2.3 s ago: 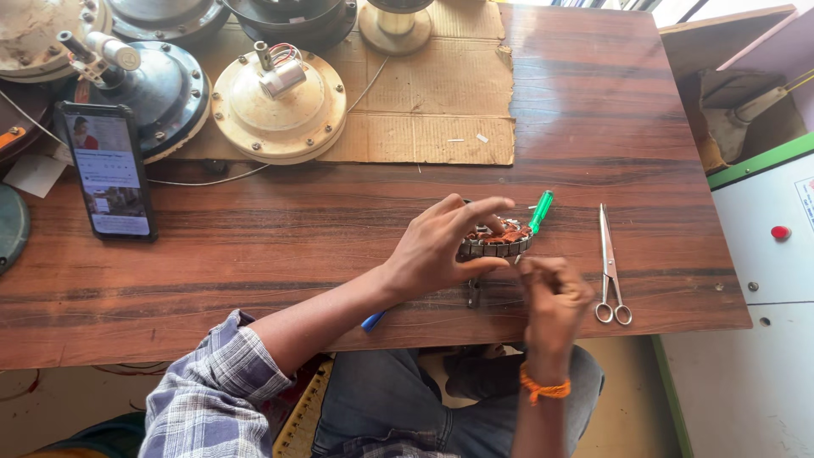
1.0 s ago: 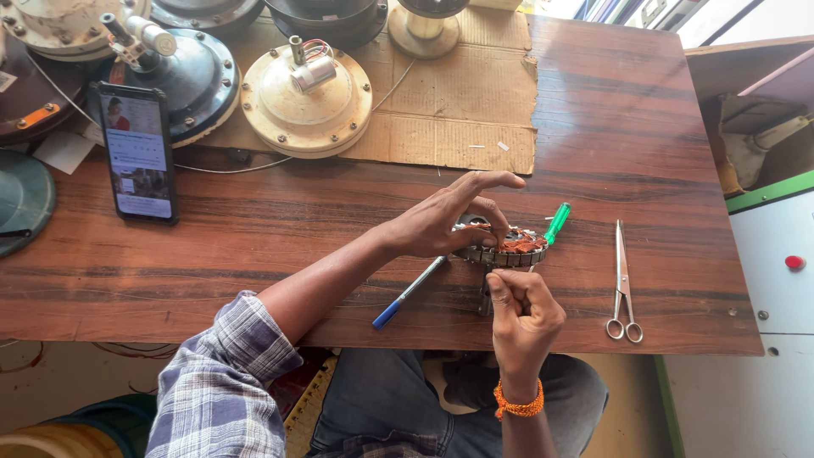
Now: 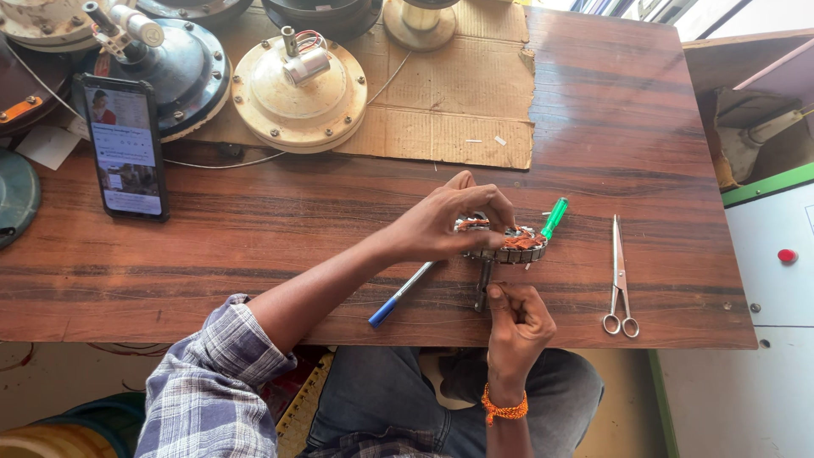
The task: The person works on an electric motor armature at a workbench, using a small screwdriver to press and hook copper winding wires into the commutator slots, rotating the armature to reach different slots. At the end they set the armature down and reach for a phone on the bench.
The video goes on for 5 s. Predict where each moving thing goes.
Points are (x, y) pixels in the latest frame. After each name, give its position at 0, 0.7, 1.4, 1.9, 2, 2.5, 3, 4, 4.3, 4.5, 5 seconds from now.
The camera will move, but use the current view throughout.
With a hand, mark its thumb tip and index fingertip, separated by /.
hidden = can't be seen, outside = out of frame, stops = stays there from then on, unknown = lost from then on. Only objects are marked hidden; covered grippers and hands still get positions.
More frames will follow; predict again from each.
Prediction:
left hand: (499, 253)/(512, 222) (517, 271)/(516, 242) (494, 240)/(522, 168) (487, 235)/(517, 168) (484, 235)/(513, 170) (515, 274)/(527, 226) (520, 271)/(507, 241) (502, 251)/(524, 197) (517, 279)/(530, 222) (520, 271)/(517, 241) (526, 279)/(520, 222)
right hand: (493, 287)/(495, 297) (536, 235)/(543, 235) (504, 266)/(511, 269) (481, 278)/(484, 280) (475, 281)/(477, 281) (534, 277)/(532, 268) (536, 232)/(540, 225) (503, 280)/(506, 287) (562, 269)/(565, 271) (579, 253)/(591, 256) (529, 215)/(532, 208)

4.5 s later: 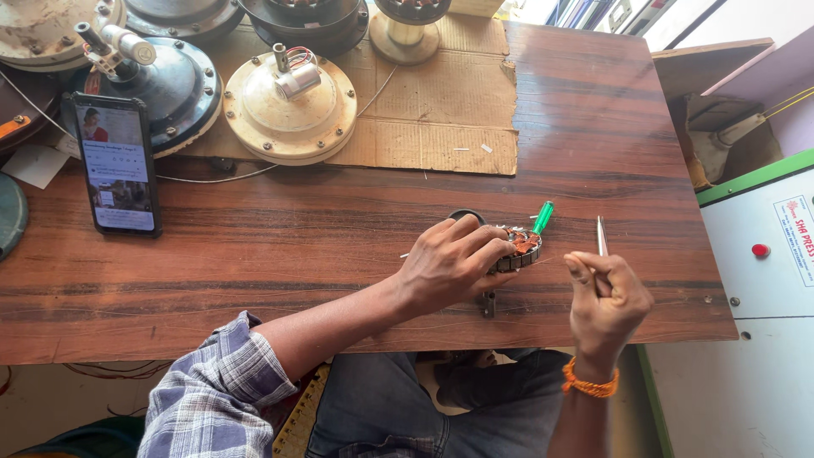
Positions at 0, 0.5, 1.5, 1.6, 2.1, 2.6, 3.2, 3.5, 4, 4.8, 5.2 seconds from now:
copper-wound motor armature: (497, 252) (493, 256) (498, 251) (497, 249) (487, 242) (486, 244) (482, 241) (486, 237) stops
left hand: (513, 275)/(508, 246) (519, 282)/(510, 228) (504, 274)/(514, 233) (499, 271)/(505, 241) (479, 278)/(498, 227) (487, 268)/(490, 240) (490, 236)/(471, 171) (482, 231)/(493, 162) (489, 243)/(500, 231) (490, 269)/(484, 232) (491, 261)/(490, 233)
right hand: (566, 254)/(577, 257) (518, 221)/(521, 214) (525, 272)/(529, 272) (530, 262)/(536, 263) (518, 264)/(523, 265) (522, 262)/(525, 254) (504, 219)/(502, 212) (489, 243)/(497, 241) (499, 242)/(506, 240) (488, 275)/(489, 279) (548, 260)/(556, 260)

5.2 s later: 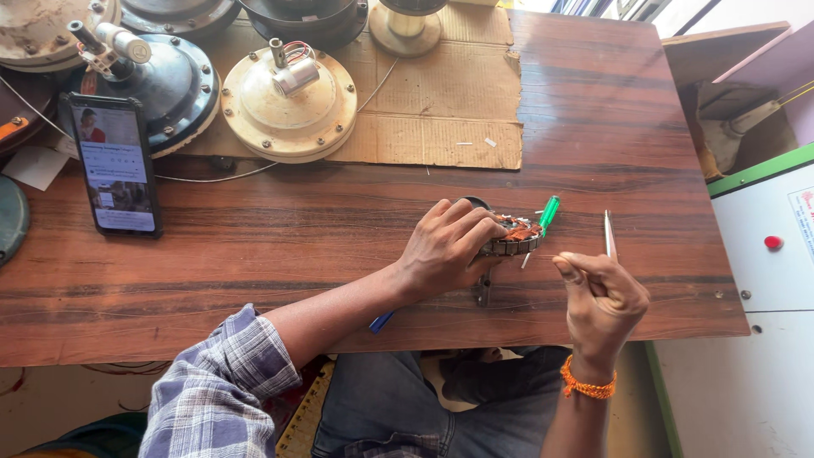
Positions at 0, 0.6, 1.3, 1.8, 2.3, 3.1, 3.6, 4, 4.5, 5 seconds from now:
left hand: (500, 261)/(499, 232) (507, 241)/(495, 158) (501, 242)/(507, 221) (514, 264)/(513, 229) (504, 260)/(507, 230) (497, 234)/(505, 168) (494, 250)/(513, 198) (508, 261)/(502, 234) (510, 265)/(507, 226) (501, 242)/(504, 182)
right hand: (559, 258)/(567, 258) (520, 199)/(521, 196) (505, 273)/(509, 276) (532, 269)/(537, 269) (533, 228)/(537, 225) (503, 228)/(507, 221) (493, 273)/(499, 279) (557, 252)/(566, 253) (523, 216)/(523, 211) (505, 224)/(510, 219)

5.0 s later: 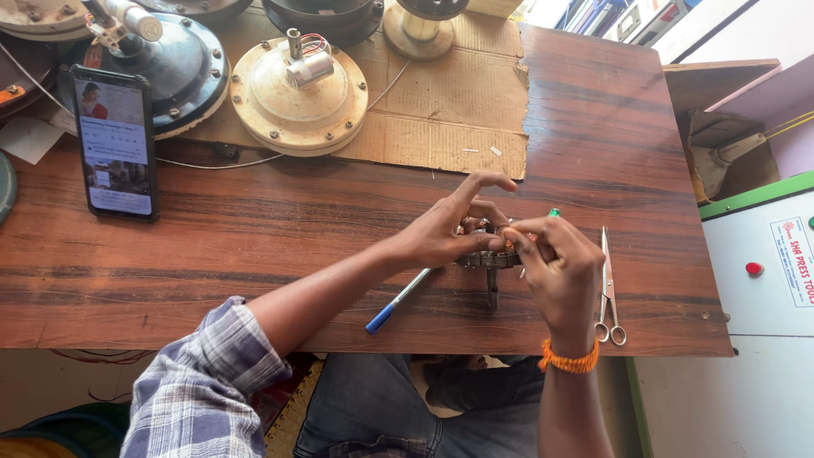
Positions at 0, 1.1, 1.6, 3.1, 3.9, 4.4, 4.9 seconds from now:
left hand: (504, 249)/(509, 190) (514, 270)/(513, 241) (515, 275)/(514, 233) (515, 271)/(513, 246) (496, 247)/(510, 194) (516, 280)/(521, 239) (510, 266)/(507, 243)
right hand: (510, 232)/(514, 227) (553, 259)/(558, 258) (525, 229)/(527, 222) (540, 254)/(549, 247) (503, 265)/(512, 264) (532, 280)/(536, 288) (536, 243)/(542, 241)

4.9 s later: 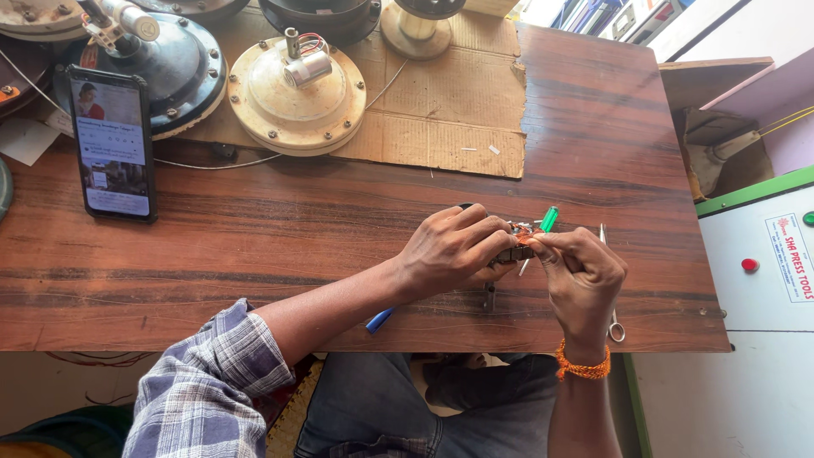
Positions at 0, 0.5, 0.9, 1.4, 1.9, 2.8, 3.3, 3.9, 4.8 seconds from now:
left hand: (508, 263)/(505, 240) (511, 256)/(508, 191) (507, 238)/(489, 168) (489, 245)/(520, 191) (488, 256)/(517, 197) (509, 269)/(512, 241) (509, 244)/(489, 172) (489, 248)/(525, 200) (508, 274)/(507, 243)
right hand: (533, 240)/(539, 238) (522, 224)/(525, 221) (510, 219)/(510, 216) (492, 279)/(495, 289) (479, 291)/(479, 296) (534, 232)/(537, 226) (510, 217)/(510, 210) (488, 281)/(491, 288) (526, 232)/(525, 225)

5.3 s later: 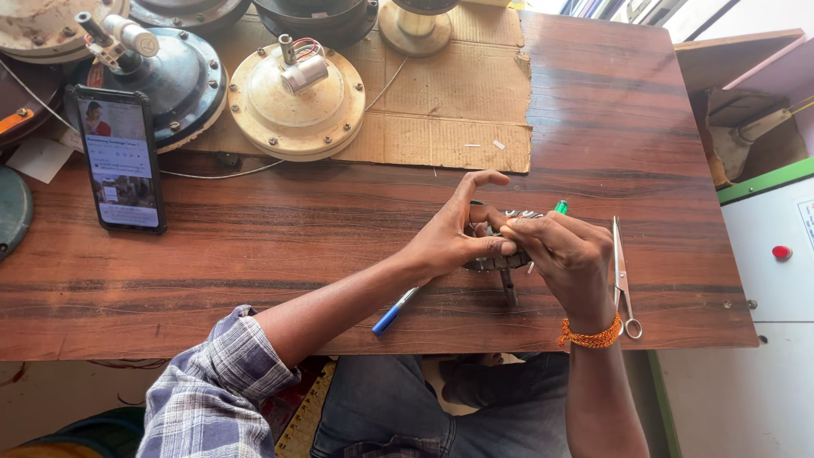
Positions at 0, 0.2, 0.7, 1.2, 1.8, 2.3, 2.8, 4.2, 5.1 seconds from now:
left hand: (512, 248)/(504, 180) (514, 245)/(510, 186) (500, 246)/(504, 200) (510, 282)/(533, 202) (510, 271)/(520, 217) (516, 261)/(508, 234) (510, 241)/(496, 173) (489, 236)/(510, 180) (519, 258)/(515, 236)
right hand: (511, 229)/(514, 219) (508, 223)/(513, 220) (506, 276)/(512, 280) (517, 268)/(518, 268) (538, 270)/(543, 269) (536, 232)/(544, 231) (512, 225)/(527, 226) (506, 276)/(514, 271) (554, 233)/(555, 227)

